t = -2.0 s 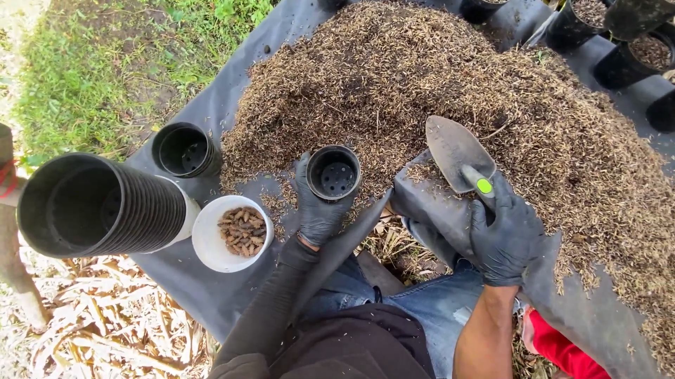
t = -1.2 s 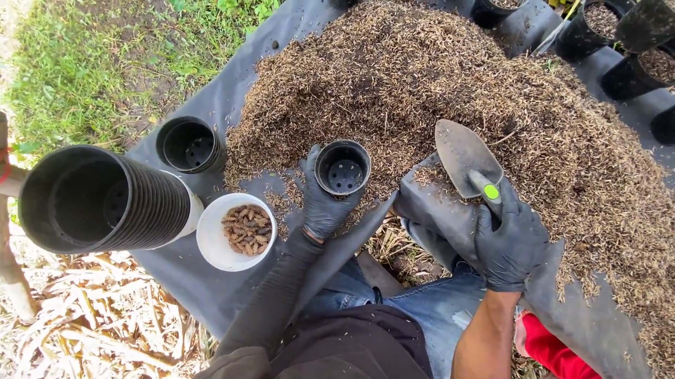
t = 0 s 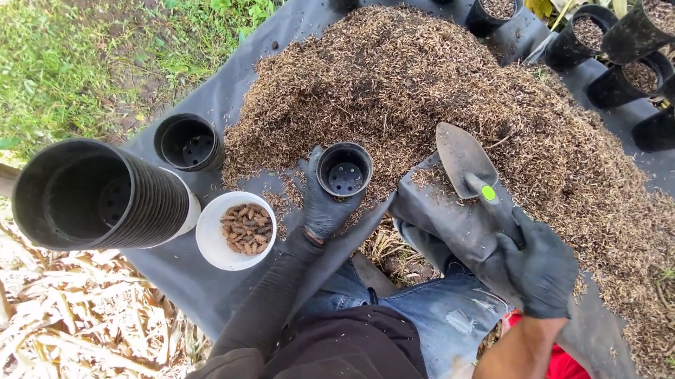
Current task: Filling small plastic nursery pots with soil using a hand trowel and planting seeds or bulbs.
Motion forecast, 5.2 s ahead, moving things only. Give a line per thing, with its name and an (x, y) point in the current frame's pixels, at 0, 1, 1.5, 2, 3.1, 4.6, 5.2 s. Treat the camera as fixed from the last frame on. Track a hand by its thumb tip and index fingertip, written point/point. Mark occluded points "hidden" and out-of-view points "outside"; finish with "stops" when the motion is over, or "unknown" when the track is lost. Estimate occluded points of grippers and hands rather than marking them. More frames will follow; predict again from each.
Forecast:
hand trowel with grey and green handle: (481, 185) (434, 158) (422, 153) (449, 166) (417, 168) (403, 177) (370, 185)
right hand: (496, 234)/(514, 211) (430, 153)/(450, 146) (425, 152)/(437, 144) (468, 173)/(478, 164) (430, 163)/(445, 160) (423, 172)/(437, 167) (369, 194)/(381, 180)

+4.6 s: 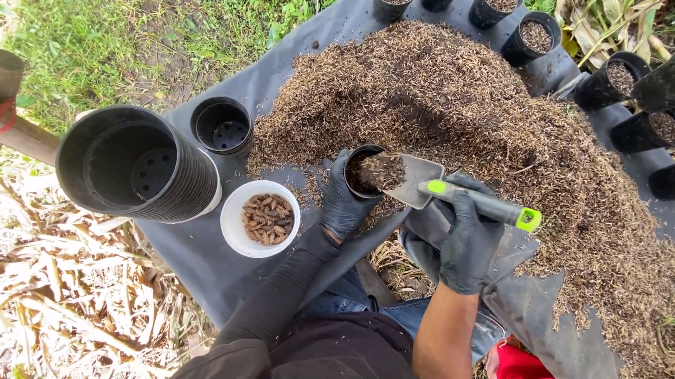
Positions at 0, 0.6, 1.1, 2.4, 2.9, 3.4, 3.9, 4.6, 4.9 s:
hand trowel with grey and green handle: (432, 187) (401, 190) (436, 192) (425, 192) (408, 190) (458, 181) (444, 170) (415, 192) (408, 193)
right hand: (454, 185)/(468, 183) (399, 199)/(414, 187) (441, 201)/(464, 197) (430, 202)/(451, 194) (413, 195)/(432, 189) (469, 184)/(484, 183) (460, 181)/(474, 177) (424, 197)/(448, 192) (413, 195)/(435, 190)

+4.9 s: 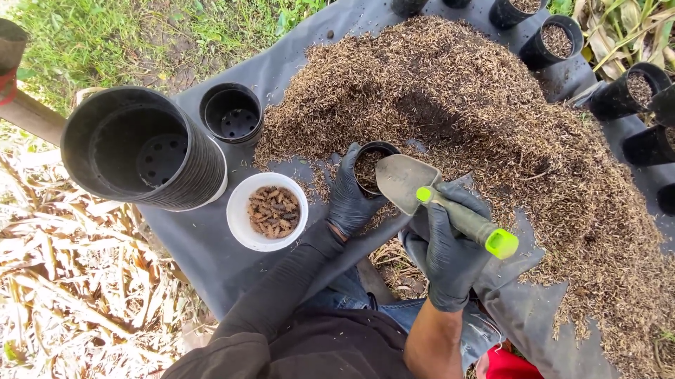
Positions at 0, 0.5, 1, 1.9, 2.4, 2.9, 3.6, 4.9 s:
hand trowel with grey and green handle: (424, 195) (452, 190) (467, 189) (472, 187) (419, 203) (454, 194) (462, 184) (429, 191)
right hand: (429, 198)/(453, 194) (455, 195)/(484, 198) (475, 194)/(496, 199) (470, 196)/(489, 196) (413, 213)/(432, 207) (452, 204)/(474, 205) (467, 186)/(489, 189) (433, 200)/(453, 198)

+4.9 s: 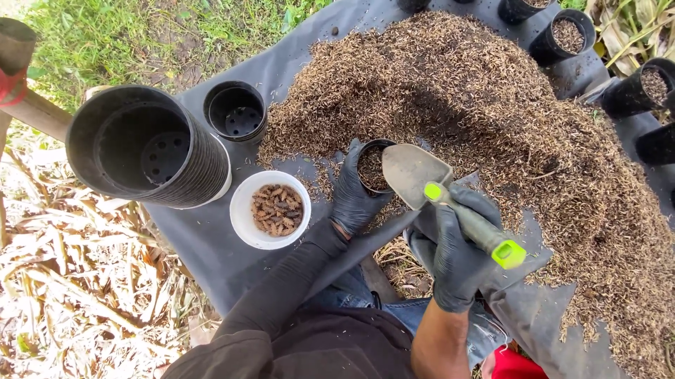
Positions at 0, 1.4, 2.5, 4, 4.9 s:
hand trowel with grey and green handle: (433, 191) (458, 187) (465, 181) (416, 200) (525, 235)
right hand: (437, 200)/(459, 198) (462, 198)/(484, 200) (467, 190)/(492, 191) (418, 208)/(435, 207) (548, 286)/(535, 262)

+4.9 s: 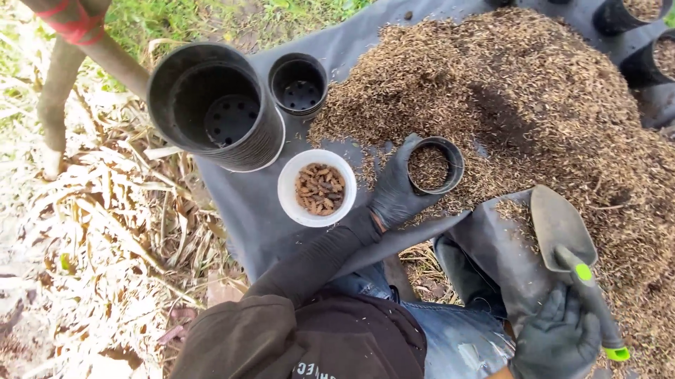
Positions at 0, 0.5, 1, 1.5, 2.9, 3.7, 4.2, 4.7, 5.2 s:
small tan rhizome piece: hidden hidden hidden hidden (355, 183) (423, 191) (439, 186) (437, 191) (445, 188)
left hand: (447, 189)/(420, 139) (450, 188)/(418, 140) (450, 193)/(419, 142) (452, 180)/(419, 138) (348, 217)/(322, 181) (445, 179)/(423, 140) (422, 182)/(405, 149) (437, 190)/(415, 146) (439, 185)/(416, 145)
right hand: (592, 321)/(581, 293) (516, 286)/(523, 270) (377, 226)/(378, 217) (309, 201)/(322, 203) (340, 187)/(335, 167) (418, 193)/(428, 170) (445, 185)/(445, 169) (441, 190)/(443, 180) (448, 192)/(448, 178)

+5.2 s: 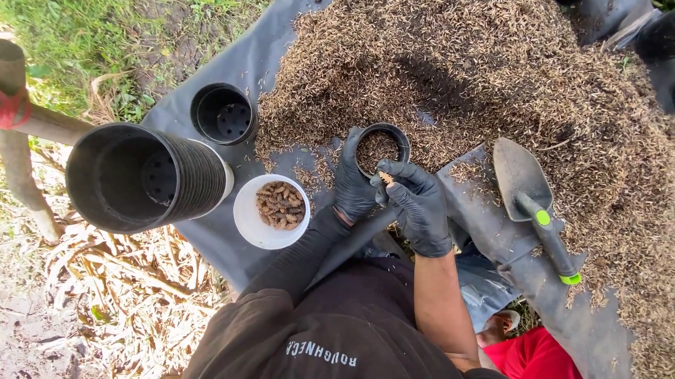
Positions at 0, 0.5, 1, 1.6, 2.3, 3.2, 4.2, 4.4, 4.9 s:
small tan rhizome piece: (386, 178) (390, 170) (394, 166) (410, 157) (414, 152) (416, 154) hidden hidden hidden
right hand: (388, 182)/(387, 167) (394, 177)/(392, 159) (398, 171)/(391, 155) (411, 162)/(410, 138) (415, 155)/(419, 137) (418, 157)/(421, 141) (383, 151)/(377, 149) (384, 149)/(379, 149) (380, 153)/(369, 148)

